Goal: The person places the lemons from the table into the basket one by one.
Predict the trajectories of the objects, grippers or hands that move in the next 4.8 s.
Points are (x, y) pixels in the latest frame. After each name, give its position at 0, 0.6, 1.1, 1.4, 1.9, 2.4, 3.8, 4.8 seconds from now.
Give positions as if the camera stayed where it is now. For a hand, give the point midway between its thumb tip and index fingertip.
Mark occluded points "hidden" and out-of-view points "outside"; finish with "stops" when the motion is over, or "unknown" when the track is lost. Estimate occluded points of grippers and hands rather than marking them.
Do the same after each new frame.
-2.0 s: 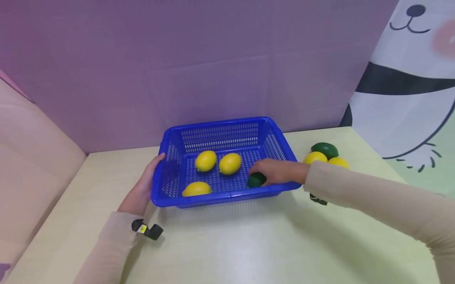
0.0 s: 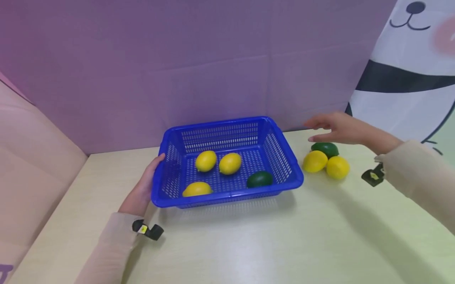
dark green lime: (325, 150) (325, 150) (325, 150) (325, 150) (325, 150) (325, 149) (325, 148) (325, 137)
right hand: (307, 134) (318, 140) (323, 140) (324, 139) (322, 142) (318, 145) (319, 146) (319, 133)

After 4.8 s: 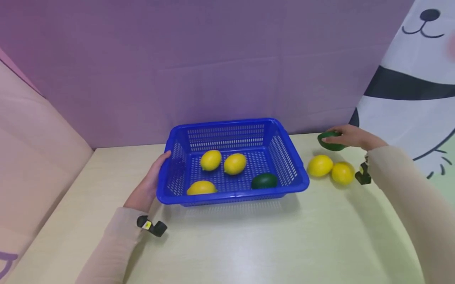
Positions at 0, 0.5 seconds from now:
dark green lime: (332, 141) (326, 132)
right hand: (325, 137) (319, 130)

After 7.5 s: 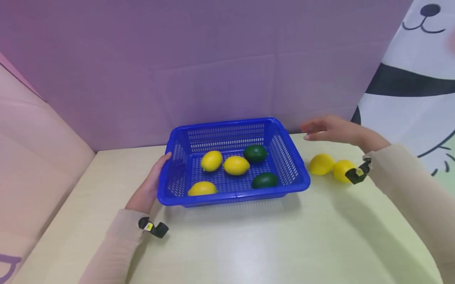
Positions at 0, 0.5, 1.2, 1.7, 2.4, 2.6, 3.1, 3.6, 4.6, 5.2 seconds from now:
yellow lemon: (344, 171) (344, 171) (344, 171) (344, 171) (344, 172) (344, 172) (343, 171) (343, 171) (348, 165) (341, 153)
right hand: (302, 133) (317, 144) (333, 148) (340, 155) (341, 163) (341, 164) (339, 165) (339, 164) (344, 158) (336, 146)

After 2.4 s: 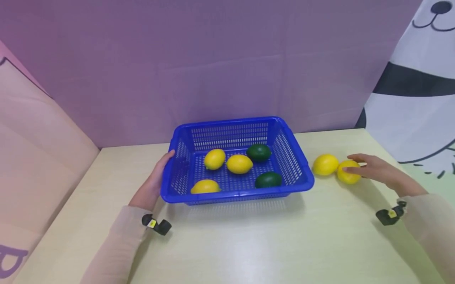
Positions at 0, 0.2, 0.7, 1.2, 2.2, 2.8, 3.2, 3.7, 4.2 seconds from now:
yellow lemon: (349, 172) (349, 172) (348, 172) (348, 172) (354, 165) (346, 153) (335, 147) (319, 144) (299, 144)
right hand: (346, 163) (345, 164) (344, 165) (343, 165) (349, 158) (341, 146) (331, 141) (314, 138) (293, 138)

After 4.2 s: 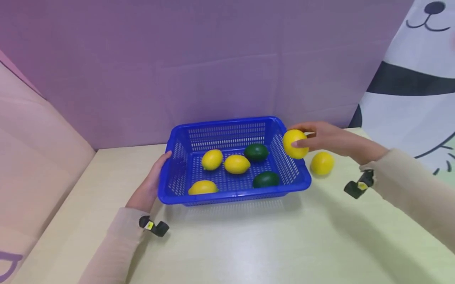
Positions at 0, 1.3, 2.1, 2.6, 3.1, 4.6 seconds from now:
yellow lemon: (296, 144) (265, 158) (266, 161) (265, 162) (265, 162) (269, 165)
right hand: (290, 138) (257, 155) (258, 159) (258, 159) (257, 160) (264, 155)

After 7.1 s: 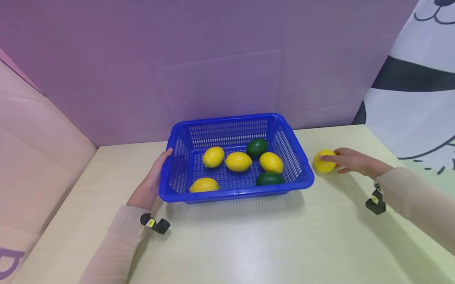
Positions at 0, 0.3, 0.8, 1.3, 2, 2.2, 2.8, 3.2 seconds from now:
yellow lemon: (325, 161) (325, 161) (324, 162) (324, 161) (326, 151) (326, 146) (325, 130) (313, 121)
right hand: (327, 158) (325, 158) (324, 158) (323, 158) (323, 148) (324, 143) (321, 126) (310, 117)

